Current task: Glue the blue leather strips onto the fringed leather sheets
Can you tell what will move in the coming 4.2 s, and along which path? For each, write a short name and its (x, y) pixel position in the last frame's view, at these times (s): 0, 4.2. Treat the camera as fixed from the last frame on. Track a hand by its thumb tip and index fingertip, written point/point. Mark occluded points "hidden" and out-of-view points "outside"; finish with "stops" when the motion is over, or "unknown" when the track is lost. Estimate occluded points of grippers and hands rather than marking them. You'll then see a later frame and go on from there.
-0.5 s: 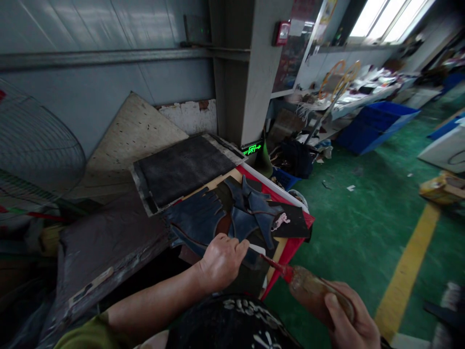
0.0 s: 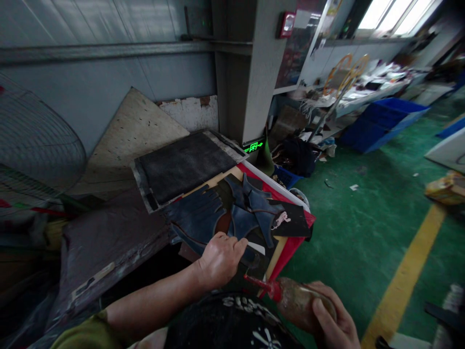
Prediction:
glue squeeze bottle with red nozzle: (296, 301) (336, 315)
blue leather piece with straps: (245, 260) (269, 268)
left hand: (236, 255)/(243, 245) (243, 234)/(247, 233)
right hand: (313, 297)/(307, 291) (353, 306)/(327, 289)

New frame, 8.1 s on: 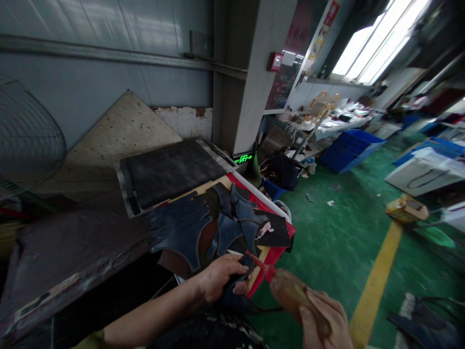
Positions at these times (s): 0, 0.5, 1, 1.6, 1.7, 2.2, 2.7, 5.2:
glue squeeze bottle with red nozzle: (292, 294) (291, 286) (308, 301) (292, 300) (295, 297) (278, 308) (275, 300) (215, 258)
blue leather piece with straps: (234, 291) (233, 290) (241, 279) (237, 281) (238, 281) (236, 281) (229, 280) (207, 231)
left hand: (251, 272)/(250, 277) (250, 271)/(248, 278) (240, 273)/(247, 275) (231, 274)/(242, 274) (231, 275)/(242, 274) (228, 275)/(239, 272) (223, 276)/(235, 273) (187, 214)/(190, 219)
right hand: (301, 303)/(306, 295) (302, 296)/(306, 288) (323, 300)/(316, 293) (308, 295)/(303, 293) (308, 293)/(304, 291) (292, 300)/(285, 294) (281, 307)/(278, 289) (214, 247)/(213, 233)

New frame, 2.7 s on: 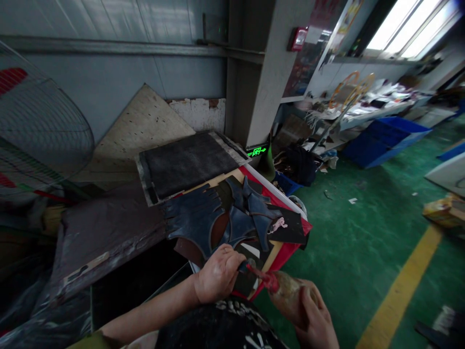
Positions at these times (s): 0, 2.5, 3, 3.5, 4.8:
glue squeeze bottle with red nozzle: (288, 296) (227, 249) (218, 254) hidden (232, 239)
blue leather piece with straps: (242, 271) (227, 222) (220, 232) (208, 242) (202, 236)
left hand: (236, 268)/(248, 265) (201, 205)/(203, 210) unknown
right hand: (295, 303)/(293, 285) (226, 238)/(226, 224) (218, 238)/(218, 231) unknown

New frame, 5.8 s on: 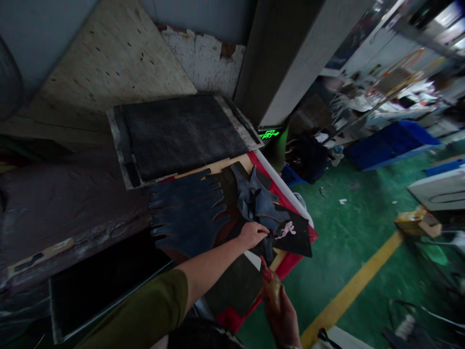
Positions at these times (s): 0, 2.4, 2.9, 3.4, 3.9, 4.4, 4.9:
glue squeeze bottle with red nozzle: (272, 291) hidden hidden hidden outside outside outside
blue leather piece with straps: (258, 229) outside outside outside outside outside outside
left hand: (265, 235)/(268, 232) outside outside outside outside outside outside

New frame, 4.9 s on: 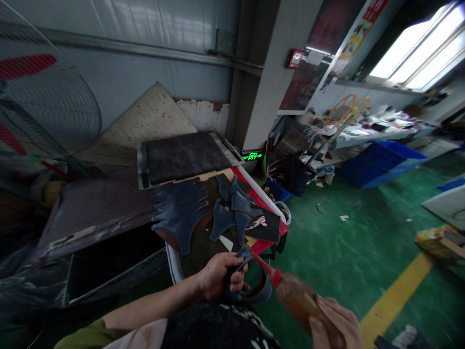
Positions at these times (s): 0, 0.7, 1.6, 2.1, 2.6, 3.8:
glue squeeze bottle with red nozzle: (299, 301) (310, 300) (297, 298) (284, 301) (288, 296) (280, 288)
blue leather piece with straps: (233, 276) (243, 263) (241, 266) (239, 267) (242, 273) (206, 272)
left hand: (244, 260)/(244, 268) (238, 264)/(245, 263) (234, 265)/(246, 262) (232, 266)/(244, 263) (232, 272)/(245, 269) (211, 235)/(214, 237)
right hand: (312, 312)/(315, 306) (325, 299)/(321, 294) (306, 295)/(301, 289) (289, 305)/(289, 292) (296, 297)/(293, 289) (291, 283)/(286, 275)

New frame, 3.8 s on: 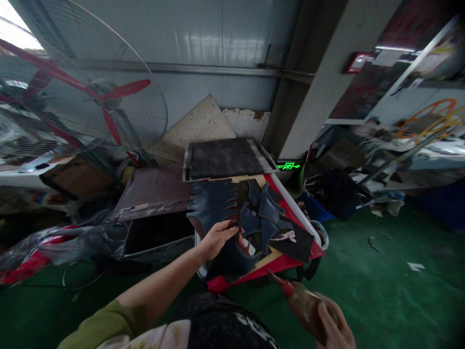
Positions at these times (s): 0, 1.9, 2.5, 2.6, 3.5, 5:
glue squeeze bottle with red nozzle: (305, 307) (318, 298) (316, 288) (318, 290) (306, 275) (316, 289)
blue leather piece with straps: (231, 258) (250, 239) (245, 257) (245, 258) (248, 257) (261, 247)
left hand: (240, 227)/(242, 230) (261, 230)/(265, 245) (260, 244)/(261, 257) (260, 244)/(262, 257) (266, 246)/(266, 259) (254, 243)/(267, 235)
right hand: (320, 306)/(314, 297) (334, 299)/(329, 293) (330, 295)/(329, 288) (332, 296)/(332, 290) (317, 280)/(318, 273) (329, 285)/(327, 281)

